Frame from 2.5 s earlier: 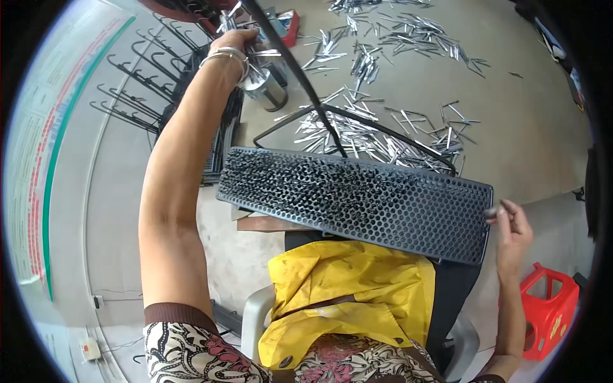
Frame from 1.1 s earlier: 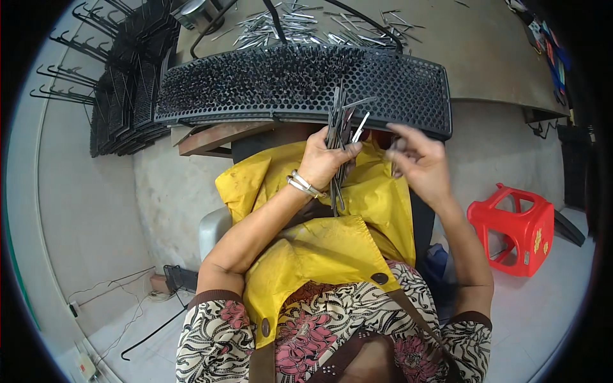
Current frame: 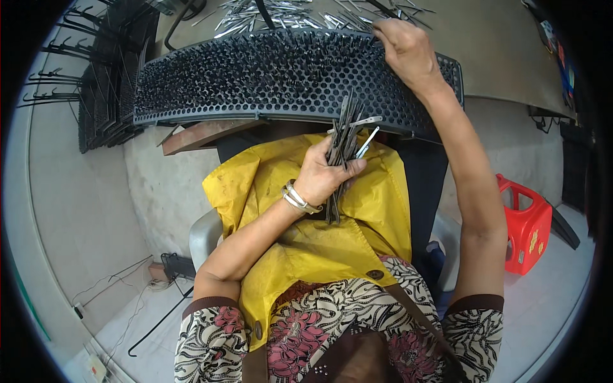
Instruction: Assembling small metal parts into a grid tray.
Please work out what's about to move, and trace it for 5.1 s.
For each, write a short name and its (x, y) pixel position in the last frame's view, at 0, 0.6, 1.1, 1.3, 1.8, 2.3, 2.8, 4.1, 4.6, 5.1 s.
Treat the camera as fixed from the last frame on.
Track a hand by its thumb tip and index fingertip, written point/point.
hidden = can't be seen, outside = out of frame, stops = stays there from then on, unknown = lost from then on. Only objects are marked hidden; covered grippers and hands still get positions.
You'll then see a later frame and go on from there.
bundle of thin metal strips: (341, 153) (344, 149) (345, 151) (344, 152) (344, 151) (346, 153) (345, 152) (331, 163) (326, 169) (327, 168)
thin metal strip: (362, 123) (358, 117) (393, 40) hidden hidden hidden hidden hidden hidden hidden
thin metal strip: hidden hidden hidden hidden hidden hidden hidden (370, 99) (398, 121) (397, 31)
left hand: (365, 164)/(357, 149) (368, 158)/(360, 138) (368, 162)/(361, 138) (367, 164)/(360, 143) (368, 163)/(360, 148) (370, 165)/(361, 151) (370, 165)/(361, 151) (358, 168)/(348, 156) (349, 170)/(342, 155) (352, 171)/(344, 156)
right hand: (379, 31)/(379, 24) (385, 113)/(383, 99) (416, 36)/(419, 31) (395, 38)/(394, 33) (382, 71)/(383, 57) (407, 50)/(409, 46) (367, 51)/(366, 45) (378, 67)/(384, 63) (393, 90)/(394, 83) (407, 24)/(411, 21)

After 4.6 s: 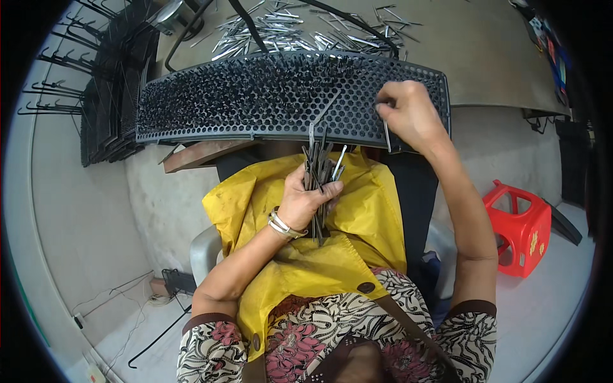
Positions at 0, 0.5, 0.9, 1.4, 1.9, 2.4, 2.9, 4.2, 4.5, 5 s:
bundle of thin metal strips: (319, 184) (321, 184) (318, 184) (314, 183) (304, 185) (309, 178) (327, 170) (339, 173) (334, 175) (325, 179)
thin metal strip: (387, 135) (382, 47) hidden hidden hidden hidden hidden hidden hidden hidden
thin metal strip: (327, 107) (327, 107) (327, 107) (327, 107) (357, 95) (389, 83) (364, 41) hidden hidden hidden
thin metal strip: hidden hidden hidden hidden hidden hidden hidden (345, 130) (375, 83) hidden
right hand: (381, 105)/(382, 98) (392, 39)/(395, 37) (383, 43)/(385, 40) (368, 72)/(371, 67) (346, 144)/(338, 121) (389, 89)/(389, 74) (383, 47)/(381, 40) (349, 115)/(346, 112) (393, 68)/(391, 68) (367, 65)/(366, 60)

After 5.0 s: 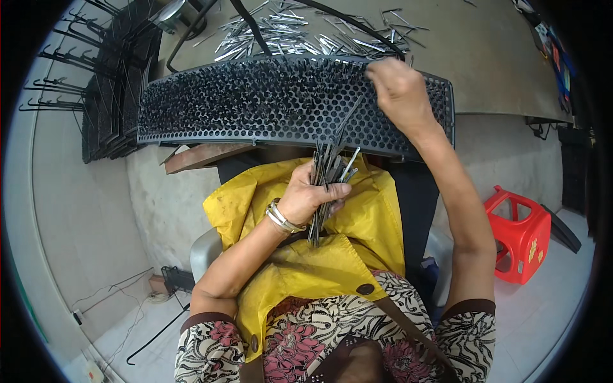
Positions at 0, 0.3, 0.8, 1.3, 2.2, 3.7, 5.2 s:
thin metal strip: (349, 116) (347, 121) (376, 85) hidden hidden hidden hidden
left hand: (350, 189)/(344, 178) (342, 185)/(335, 176) (346, 183)/(338, 173) (354, 178)/(347, 166) (352, 181)/(347, 165) (355, 186)/(346, 175) (356, 185)/(347, 174)
right hand: (370, 71)/(369, 66) (362, 104)/(379, 102) (386, 73)/(391, 64) (372, 76)/(367, 69) (356, 83)/(354, 78) (362, 85)/(361, 79) (346, 78)/(352, 77)

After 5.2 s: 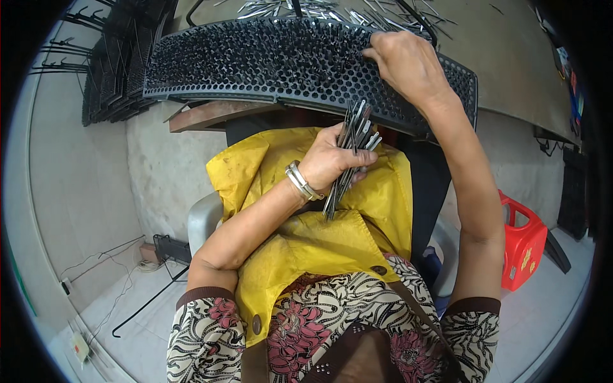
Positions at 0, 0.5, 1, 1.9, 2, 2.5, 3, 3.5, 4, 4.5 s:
bundle of thin metal strips: (350, 153) (351, 153) (348, 154) (343, 162) (340, 161) (340, 158) (337, 155) (329, 156) (332, 183) (332, 196)
thin metal strip: hidden hidden hidden hidden hidden hidden (359, 137) (383, 73) hidden hidden
left hand: (377, 159)/(368, 147) (379, 155)/(372, 142) (375, 157)/(367, 146) (366, 168)/(361, 154) (364, 166)/(357, 153) (366, 162)/(359, 151) (365, 154)/(359, 146) (355, 150)/(350, 149) (354, 185)/(351, 180) (353, 206)/(349, 205)
right hand: (378, 51)/(384, 51) (383, 110)/(387, 105) (381, 59)/(380, 50) (392, 135)/(388, 123) (414, 93)/(415, 82) (382, 58)/(381, 49) (367, 136)/(366, 128) (404, 62)/(410, 58) (362, 77)/(356, 69) (355, 191)/(355, 188)

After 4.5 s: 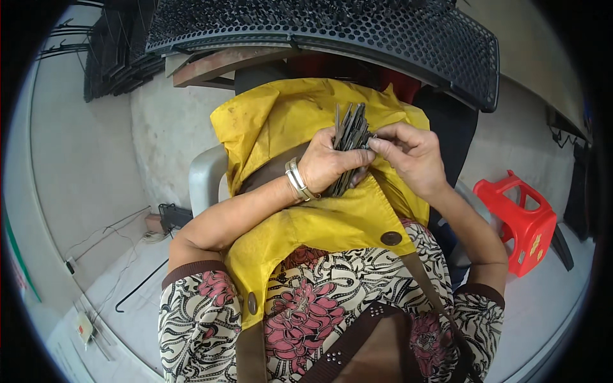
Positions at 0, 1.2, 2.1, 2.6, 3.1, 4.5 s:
bundle of thin metal strips: (349, 146) (335, 96) (328, 98) (330, 98) (330, 94) (336, 97)
left hand: (372, 157)/(368, 156) (361, 77)/(363, 85) (357, 96)/(354, 97) (362, 94)/(357, 94) (365, 91)/(359, 89) (366, 93)/(362, 91)
right hand: (374, 140)/(373, 138) (369, 134)/(365, 109) (423, 30)/(427, 25) (396, 1)/outside (394, 38)/(393, 24) (379, 71)/(381, 64)

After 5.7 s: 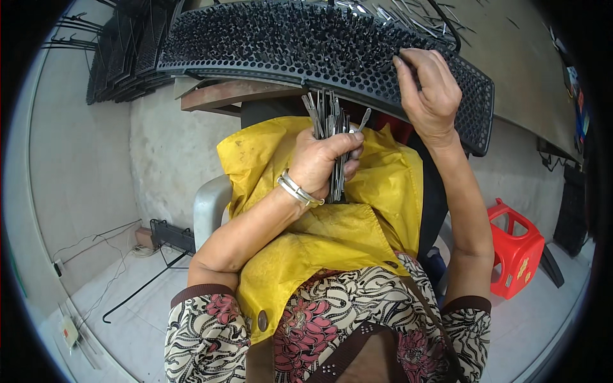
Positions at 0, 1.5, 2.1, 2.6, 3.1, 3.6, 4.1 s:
bundle of thin metal strips: hidden (338, 143) (340, 146) (339, 145) (347, 155) (355, 154) (345, 149)
thin metal strip: hidden hidden hidden hidden hidden (380, 131) (395, 108)
right hand: (403, 59)/(406, 53) (377, 91)/(376, 81) (414, 74)/(415, 72) (381, 72)/(376, 65) (369, 117)/(365, 111) (390, 108)/(388, 109) (413, 89)/(410, 92)

